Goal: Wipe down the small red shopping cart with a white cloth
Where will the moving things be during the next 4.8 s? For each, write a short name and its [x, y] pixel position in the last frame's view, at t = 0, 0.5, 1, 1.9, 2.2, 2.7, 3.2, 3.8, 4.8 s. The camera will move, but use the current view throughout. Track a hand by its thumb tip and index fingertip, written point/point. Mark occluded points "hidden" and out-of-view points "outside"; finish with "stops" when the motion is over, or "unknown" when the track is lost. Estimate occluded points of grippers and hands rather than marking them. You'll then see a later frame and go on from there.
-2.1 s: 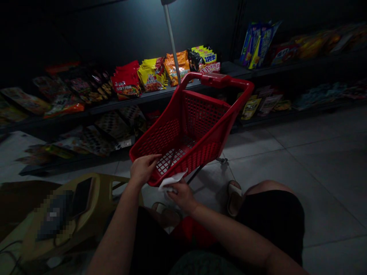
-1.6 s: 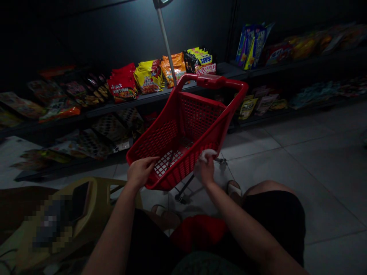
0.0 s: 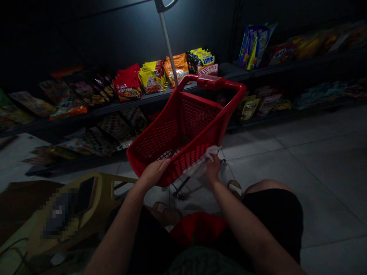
white cloth: [212, 152] [172, 189] [174, 190] [177, 190] [177, 188] [184, 179] [188, 175] [192, 162] [196, 154]
right hand: [206, 160]/[207, 155] [176, 179]/[178, 177] unknown

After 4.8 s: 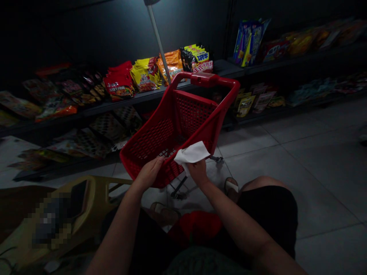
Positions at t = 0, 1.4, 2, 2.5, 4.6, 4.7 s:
white cloth: [192, 154] [195, 157] [192, 153] [200, 148] [191, 172] [192, 172]
right hand: [189, 162]/[187, 155] [195, 161]/[201, 150] [194, 161]/[194, 153] [201, 156]/[203, 148] [195, 167]/[196, 164] [193, 169]/[192, 166]

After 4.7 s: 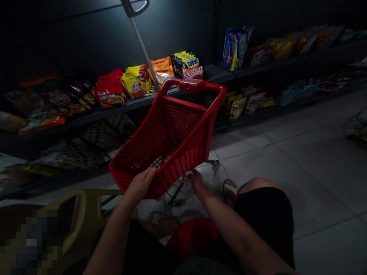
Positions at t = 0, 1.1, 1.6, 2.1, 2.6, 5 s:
small red shopping cart: [166, 141] [164, 142] [163, 146] [160, 146] [159, 147] [157, 144]
white cloth: [188, 178] [196, 167] [204, 148] [188, 146] [187, 150] [197, 143]
left hand: [156, 169]/[160, 175] [153, 171]/[154, 179] [152, 173]/[155, 180] [150, 172]/[153, 177] [149, 174]/[152, 180] [167, 148]/[167, 145]
right hand: [188, 175]/[188, 171] [198, 164]/[201, 160] [205, 153]/[205, 145] [183, 157]/[184, 144] [186, 158]/[182, 150] [193, 154]/[193, 142]

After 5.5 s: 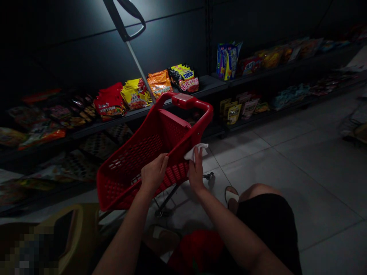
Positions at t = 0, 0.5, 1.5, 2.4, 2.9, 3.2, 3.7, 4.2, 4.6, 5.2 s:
small red shopping cart: [156, 154] [158, 155] [155, 156] [154, 158] [153, 159] [152, 161] [146, 169] [136, 177] [142, 175] [149, 169]
white cloth: [196, 151] [200, 157] [194, 150] [194, 151] [195, 152] [193, 141] [189, 147] [199, 150] [205, 155] [198, 154]
left hand: [167, 158]/[167, 155] [167, 161]/[169, 152] [177, 154]/[178, 139] [179, 157]/[180, 141] [178, 156]/[179, 142] [178, 161]/[182, 148] [173, 169]/[180, 157] [160, 184]/[169, 168] [154, 184]/[163, 173] [140, 174]/[145, 184]

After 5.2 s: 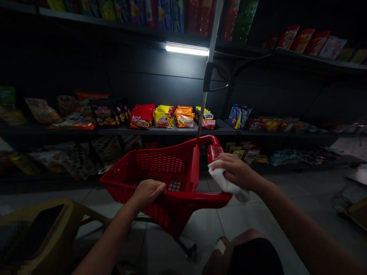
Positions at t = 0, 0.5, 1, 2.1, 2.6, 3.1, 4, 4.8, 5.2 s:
small red shopping cart: [170, 182] [168, 184] [168, 185] [170, 185] [168, 188] [168, 188] [168, 203] [177, 199] [181, 198]
white cloth: [225, 180] [218, 174] [213, 160] [202, 158] [180, 198] [205, 153] [188, 226] [208, 169] [227, 174]
left hand: [164, 184]/[161, 195] [156, 184]/[153, 196] [149, 186]/[150, 197] [154, 184]/[159, 195] [151, 187]/[156, 197] [149, 187]/[152, 199] [139, 196]/[139, 212] [146, 190]/[146, 206] [150, 181]/[152, 193]
right hand: [223, 171]/[211, 170] [221, 169]/[208, 163] [211, 155]/[202, 153] [200, 158]/[196, 157] [180, 186]/[171, 189] [208, 152]/[203, 153] [200, 246]/[190, 251] [211, 163]/[222, 171] [237, 171]/[243, 186]

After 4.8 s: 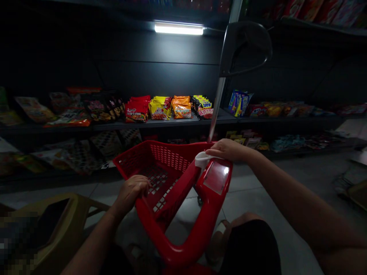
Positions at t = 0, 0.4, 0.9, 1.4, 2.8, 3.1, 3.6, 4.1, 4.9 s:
small red shopping cart: [174, 189] [179, 188] [177, 180] [181, 178] hidden [170, 182] [175, 176] [175, 176] [176, 165]
white cloth: [204, 159] [222, 163] [202, 171] [155, 205] [150, 194] [201, 190] [166, 204] [174, 202] [176, 191]
left hand: [142, 182]/[143, 197] [146, 173]/[149, 185] [136, 176]/[151, 184] [139, 177]/[145, 187] unknown
right hand: [206, 152]/[219, 160] [232, 159]/[238, 174] [201, 180]/[202, 182] [180, 215]/[166, 208] [162, 208]/[149, 196] [217, 190]/[207, 174] [177, 202]/[163, 189] [208, 187]/[199, 170] [148, 210]/[137, 190]

